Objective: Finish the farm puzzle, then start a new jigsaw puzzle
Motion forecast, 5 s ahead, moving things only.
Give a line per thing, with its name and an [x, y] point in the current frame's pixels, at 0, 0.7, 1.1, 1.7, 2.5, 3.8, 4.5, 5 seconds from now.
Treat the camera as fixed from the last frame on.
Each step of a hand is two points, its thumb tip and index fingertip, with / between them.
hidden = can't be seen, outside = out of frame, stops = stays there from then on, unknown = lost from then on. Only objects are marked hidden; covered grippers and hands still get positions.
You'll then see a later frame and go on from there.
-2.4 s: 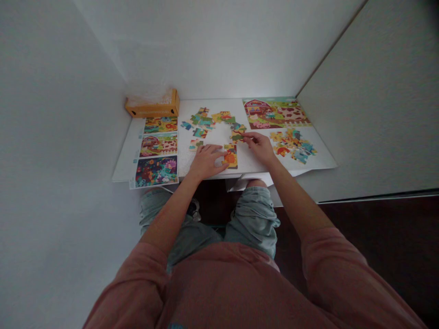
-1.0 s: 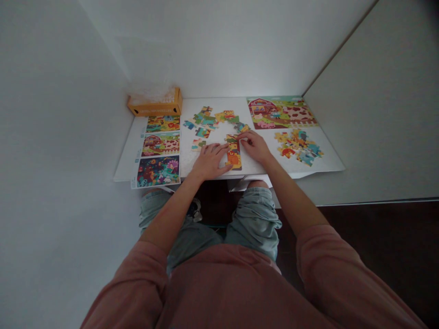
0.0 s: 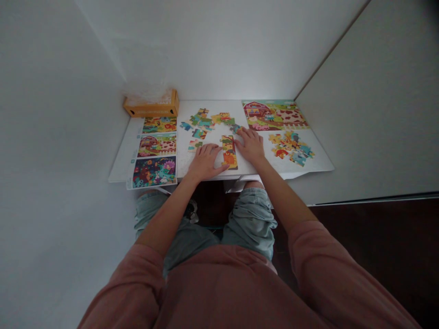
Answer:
blue and yellow puzzle piece: [235, 129] [240, 132] [239, 131] [226, 150] [213, 141] [219, 147] [213, 148] [211, 148]
left hand: [228, 165]/[225, 148] [227, 166]/[227, 152] [227, 169]/[230, 153] [220, 155]/[221, 152] [212, 149]/[207, 134] [216, 154]/[214, 140] [216, 155]/[210, 140] [215, 156]/[209, 139]
right hand: [239, 142]/[241, 132] [244, 139]/[251, 132] [248, 136]/[249, 131] [235, 148]/[232, 142] [236, 160]/[233, 147] stops

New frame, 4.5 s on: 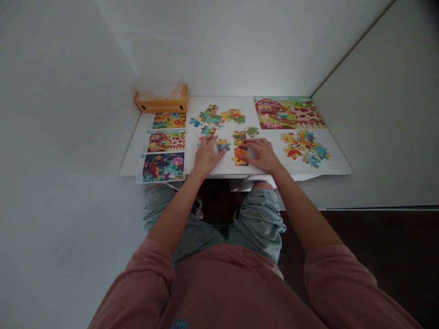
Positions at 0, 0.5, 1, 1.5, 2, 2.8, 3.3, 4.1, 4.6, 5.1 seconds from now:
left hand: [225, 153]/[220, 137] [224, 153]/[219, 136] [218, 144]/[212, 132] [220, 146]/[217, 133] [210, 150]/[207, 139] [212, 154]/[215, 144] [224, 159]/[223, 143] [238, 136]/[236, 124] [223, 127]/[220, 116] [213, 119]/[207, 109]

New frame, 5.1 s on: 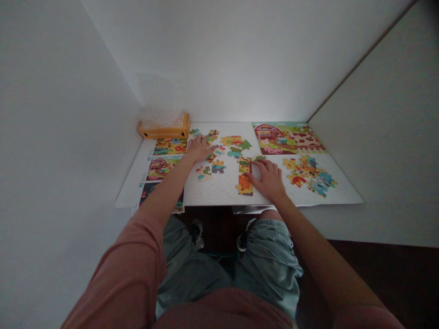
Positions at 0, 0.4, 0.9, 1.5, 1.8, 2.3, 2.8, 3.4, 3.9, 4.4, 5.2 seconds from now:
left hand: [215, 147]/[209, 137] [210, 141]/[211, 133] [234, 145]/[231, 139] [246, 154]/[244, 141] [221, 166]/[217, 148] [195, 186]/[202, 175] [196, 186]/[197, 172] unknown

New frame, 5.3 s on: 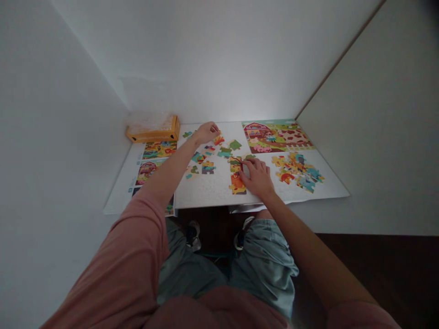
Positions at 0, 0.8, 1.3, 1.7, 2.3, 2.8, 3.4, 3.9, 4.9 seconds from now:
orange tiger-striped puzzle piece: [218, 138] [198, 168] [204, 174] [228, 186] stops
left hand: [220, 134]/[219, 131] [196, 182]/[195, 171] [201, 187]/[197, 169] [225, 196]/[226, 181] [228, 199]/[229, 185] [229, 199]/[229, 187] [228, 200]/[228, 186] [214, 190]/[210, 174] [212, 192]/[205, 176]
right hand: [246, 172]/[245, 162] [244, 179]/[243, 168] [243, 180]/[240, 170] [244, 180]/[243, 169] [243, 180]/[244, 169] [244, 180]/[244, 169] [243, 180]/[243, 169] [243, 180]/[243, 169] [240, 182]/[239, 169]

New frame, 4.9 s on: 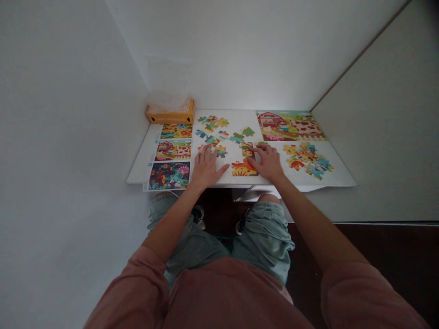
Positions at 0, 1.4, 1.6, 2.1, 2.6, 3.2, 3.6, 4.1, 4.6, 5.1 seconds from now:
yellow-green puzzle piece: [223, 122] [223, 122] [223, 122] [223, 122] [223, 122] [223, 122] [223, 122] [221, 124] [215, 152] [213, 155]
left hand: [228, 166]/[223, 152] [226, 167]/[218, 152] [226, 167]/[216, 151] [227, 167]/[220, 153] [227, 166]/[220, 150] [218, 128]/[209, 119] [228, 124]/[220, 117] [220, 122]/[220, 112] [212, 157]/[206, 147] [215, 159]/[213, 145]

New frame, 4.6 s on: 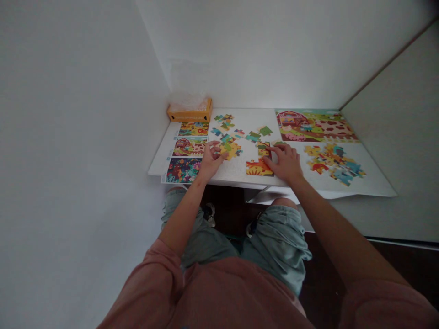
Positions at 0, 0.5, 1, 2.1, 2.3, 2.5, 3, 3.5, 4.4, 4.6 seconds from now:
yellow-green puzzle piece: [230, 149] [228, 152] [229, 153] [243, 167] stops
left hand: [227, 154]/[221, 143] [230, 155]/[228, 141] [231, 158]/[227, 143] [244, 173]/[243, 161] [244, 173]/[243, 162] [244, 174]/[244, 164] [245, 173]/[249, 168] [245, 174]/[251, 169] [207, 162]/[200, 149] [203, 160]/[195, 147]

